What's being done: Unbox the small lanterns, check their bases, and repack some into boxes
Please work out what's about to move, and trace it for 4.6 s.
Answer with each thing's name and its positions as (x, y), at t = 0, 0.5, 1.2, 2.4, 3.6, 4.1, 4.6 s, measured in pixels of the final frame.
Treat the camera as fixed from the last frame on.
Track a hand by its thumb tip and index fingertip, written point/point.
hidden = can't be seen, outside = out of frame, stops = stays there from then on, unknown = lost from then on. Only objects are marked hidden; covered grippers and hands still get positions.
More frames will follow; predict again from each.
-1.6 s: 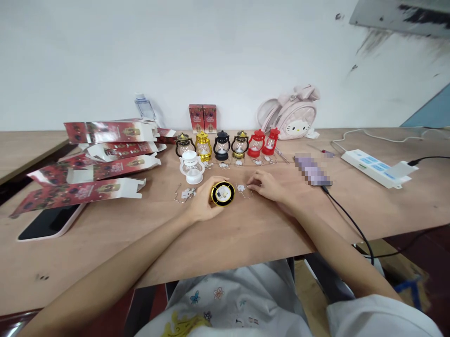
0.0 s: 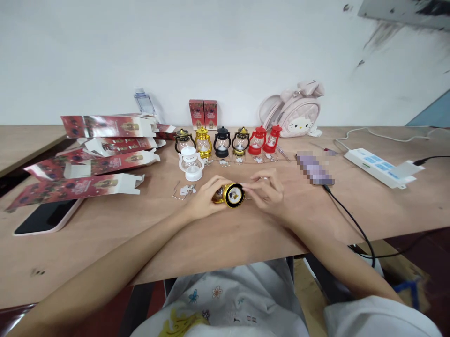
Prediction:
right hand: (246, 188)/(242, 186) (260, 176)/(261, 179) (242, 190)/(244, 190) (263, 182)/(257, 185) (240, 195)/(234, 194) stops

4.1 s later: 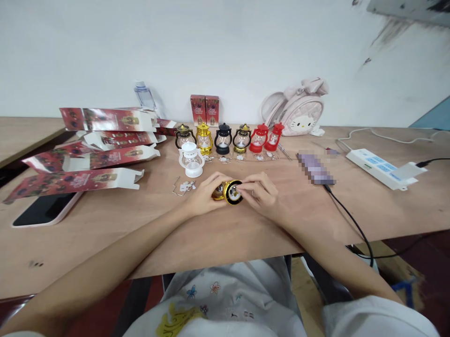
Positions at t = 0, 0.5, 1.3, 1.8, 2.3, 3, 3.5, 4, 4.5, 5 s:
gold mini lantern: (228, 192) (228, 190) (220, 178) (220, 183) (222, 185) (225, 189) (225, 191) stops
small white battery cover: (243, 183) (243, 183) (243, 183) (242, 183) (242, 184) (230, 191) (230, 192) (229, 193) (231, 197) (231, 196)
left hand: (231, 199)/(234, 184) (230, 198)/(234, 184) (221, 188)/(214, 162) (224, 191)/(221, 174) (227, 193)/(225, 176) (232, 197)/(229, 180) (233, 199)/(231, 182) (232, 199)/(231, 183) (228, 198)/(231, 185) (231, 202)/(230, 182)
right hand: (241, 190)/(237, 189) (240, 191)/(237, 191) (248, 180)/(244, 177) (245, 185)/(241, 184) (243, 187)/(241, 178) (234, 209)/(225, 207) (233, 207)/(224, 206) (232, 196)/(236, 185) (229, 199)/(232, 189) (226, 211)/(229, 197)

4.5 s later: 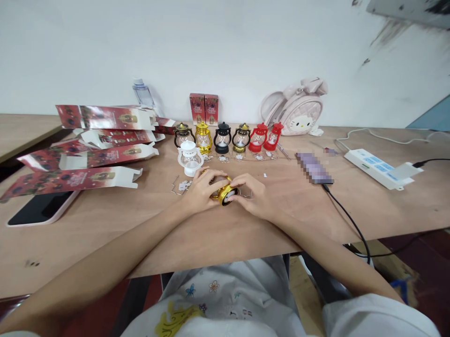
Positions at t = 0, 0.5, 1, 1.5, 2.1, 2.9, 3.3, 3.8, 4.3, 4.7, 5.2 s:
right hand: (228, 198)/(231, 188) (225, 211)/(228, 196) (226, 206)/(228, 196) (228, 204)/(230, 196) (267, 171)/(261, 164) (269, 177)/(261, 172) (272, 180)/(259, 174) (271, 177)/(258, 167) (265, 181)/(264, 182) (262, 181)/(262, 184) (262, 180)/(260, 183)

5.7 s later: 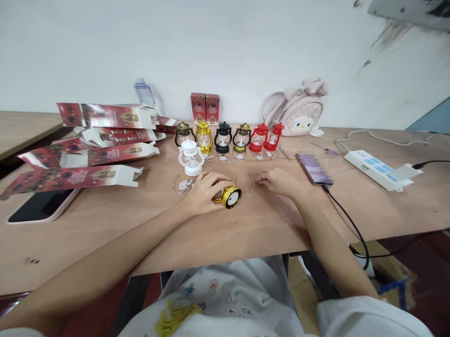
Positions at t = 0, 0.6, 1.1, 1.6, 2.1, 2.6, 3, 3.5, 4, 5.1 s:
gold mini lantern: (228, 197) (228, 196) (228, 196) (227, 194) (223, 187) (223, 187) (224, 188) stops
small white battery cover: (233, 198) (233, 198) (233, 198) (233, 195) (229, 187) (230, 187) (230, 189) stops
left hand: (229, 200)/(231, 186) (228, 201)/(233, 186) (229, 200)/(232, 187) (229, 199)/(231, 185) (227, 191)/(226, 178) (227, 191)/(226, 178) (227, 192)/(227, 178) (228, 192)/(228, 180) stops
right hand: (263, 181)/(256, 184) (261, 181)/(256, 182) (261, 180)/(254, 182) (254, 177)/(248, 177) (244, 187)/(233, 188) (242, 187)/(232, 180) (241, 189)/(233, 190) (238, 192)/(230, 194) (237, 192)/(232, 194) (238, 192)/(236, 192)

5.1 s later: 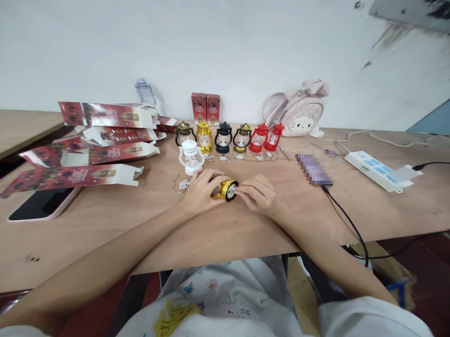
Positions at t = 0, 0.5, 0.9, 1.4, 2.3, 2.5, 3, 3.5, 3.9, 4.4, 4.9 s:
gold mini lantern: (225, 190) (226, 191) (226, 191) (217, 177) (220, 177) (221, 177) (223, 176) (228, 177) stops
thin wire lantern handle: (253, 190) (253, 190) (253, 190) (253, 190) (260, 173) (254, 175) (249, 178) (249, 177) (250, 177) stops
small white battery cover: (231, 191) (232, 192) (233, 192) (220, 176) hidden hidden hidden hidden hidden hidden hidden
left hand: (229, 194)/(230, 180) (229, 194)/(229, 181) (230, 195)/(230, 181) (223, 183)/(216, 168) (218, 177)/(207, 168) (217, 176)/(206, 171) (219, 172)/(210, 170) (225, 182)/(213, 174) (225, 186)/(214, 176) stops
right hand: (237, 192)/(236, 192) (240, 193)/(233, 193) (238, 188)/(238, 192) (238, 193)/(244, 187) (269, 166)/(264, 158) (265, 167)/(260, 166) (251, 172)/(247, 170) (255, 169)/(248, 169) (258, 168)/(251, 167) (259, 168)/(253, 167) (261, 168)/(259, 163)

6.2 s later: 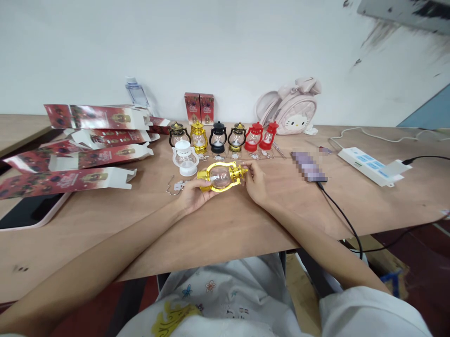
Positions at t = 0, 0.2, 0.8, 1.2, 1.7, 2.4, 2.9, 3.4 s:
right hand: (244, 168)/(239, 168) (246, 172)/(239, 170) (245, 174)/(238, 172) (245, 175)/(239, 171) (244, 175)/(238, 172) (245, 178)/(234, 171) (252, 162)/(256, 158) (241, 167)/(238, 169)

